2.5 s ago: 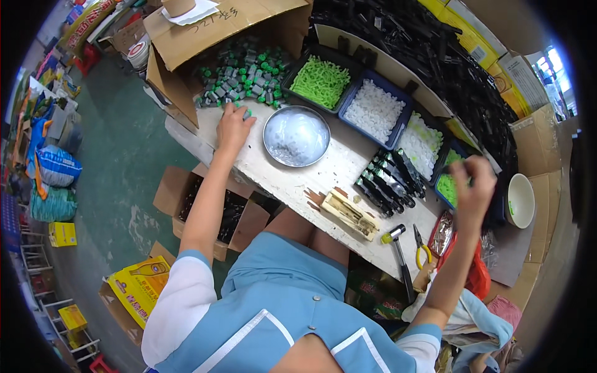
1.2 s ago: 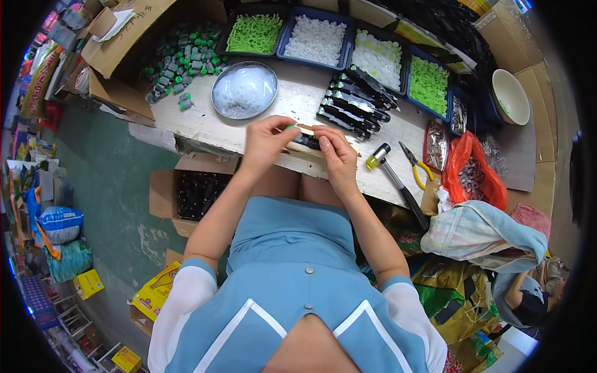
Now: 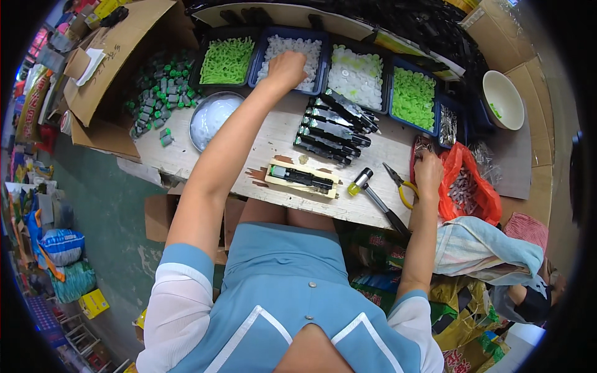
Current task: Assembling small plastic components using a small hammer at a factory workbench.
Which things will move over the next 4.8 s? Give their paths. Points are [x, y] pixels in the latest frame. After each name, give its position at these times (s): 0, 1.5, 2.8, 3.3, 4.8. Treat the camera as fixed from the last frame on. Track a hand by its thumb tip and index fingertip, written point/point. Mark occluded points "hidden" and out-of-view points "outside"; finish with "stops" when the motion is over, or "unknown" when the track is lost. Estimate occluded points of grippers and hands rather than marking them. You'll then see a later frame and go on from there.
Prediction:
small white plastic gear: hidden [294, 162] [289, 178] [291, 166] hidden
left hand: [305, 76]/[300, 67] [284, 158]/[287, 153] [286, 179]/[295, 168] [286, 168]/[287, 157] [348, 87]/[350, 86]
right hand: [424, 160]/[423, 155] [318, 175]/[318, 172] [297, 179]/[296, 175] [303, 170]/[305, 168] [365, 164]/[366, 159]

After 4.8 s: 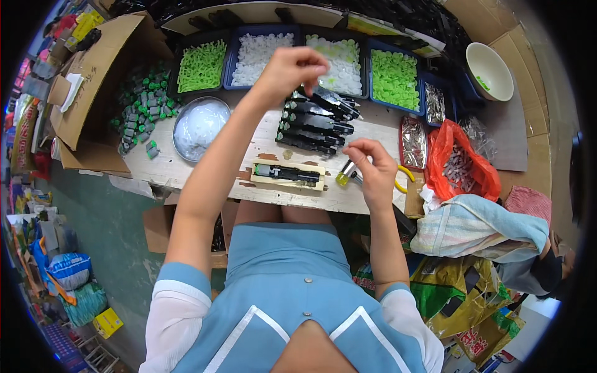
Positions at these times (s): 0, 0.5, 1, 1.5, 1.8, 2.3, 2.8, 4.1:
small whitish plastic gear: [324, 70] [286, 175] [283, 174] [281, 171] hidden hidden hidden hidden
left hand: [322, 75]/[324, 74] [282, 176]/[283, 170] [280, 180]/[280, 176] [277, 174]/[279, 168] [279, 178]/[282, 165] [302, 163]/[304, 148] [381, 87]/[383, 88] [295, 175]/[307, 168]
right hand: [349, 151]/[349, 146] [294, 158]/[292, 160] [284, 164]/[283, 166] [289, 175]/[288, 172] [291, 175]/[290, 172] [387, 145]/[388, 140] [409, 144]/[409, 143] [311, 159]/[306, 151]

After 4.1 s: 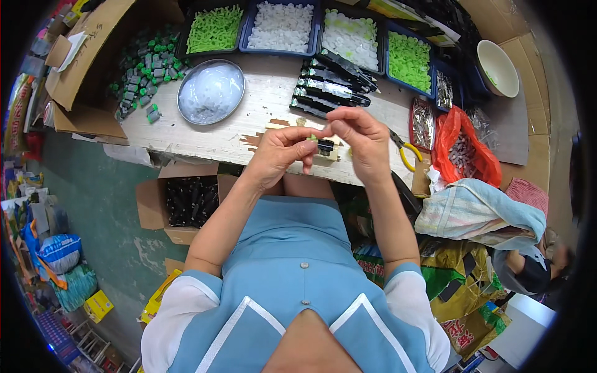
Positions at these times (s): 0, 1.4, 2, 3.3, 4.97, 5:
small green plastic gear: [312, 138] [317, 144] [307, 141] [300, 140] stops
left hand: [313, 141]/[324, 136] [312, 148]/[323, 140] [298, 138]/[313, 136] [299, 144]/[301, 133] [206, 119]/[206, 113] [195, 117]/[195, 112]
right hand: [333, 124]/[328, 116] [323, 128]/[318, 123] [315, 149]/[316, 139] [352, 129]/[353, 127] [467, 160]/[465, 159] [466, 162]/[465, 161]

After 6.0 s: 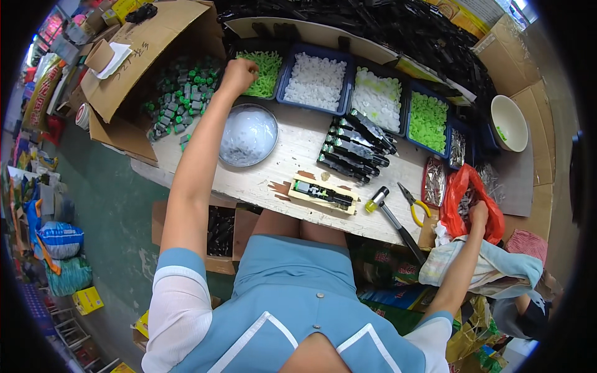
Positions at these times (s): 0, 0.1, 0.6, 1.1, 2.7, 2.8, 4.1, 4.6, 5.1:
green plastic shaft: [256, 71] [253, 69] [250, 146] [254, 143] [273, 165] [278, 166] [315, 199] [329, 196] [329, 193]
grey plastic sleeve: hidden hidden [475, 196] [426, 182] [310, 188] [309, 187] [323, 202] [347, 200] [341, 198]
left hand: [255, 78]/[256, 68] [252, 73]/[251, 65] [246, 149]/[247, 145] [254, 149]/[254, 142] [266, 168]/[264, 162] [269, 169]/[267, 163] [313, 201]/[315, 192] [318, 196]/[321, 184] [321, 196]/[322, 185]
right hand: [476, 205]/[475, 204] [475, 205]/[475, 204] [476, 200]/[479, 195] [425, 190]/[428, 180] [318, 197]/[320, 189] [317, 197]/[319, 188] [332, 207]/[333, 199] [356, 201]/[359, 202] [349, 200]/[353, 200]

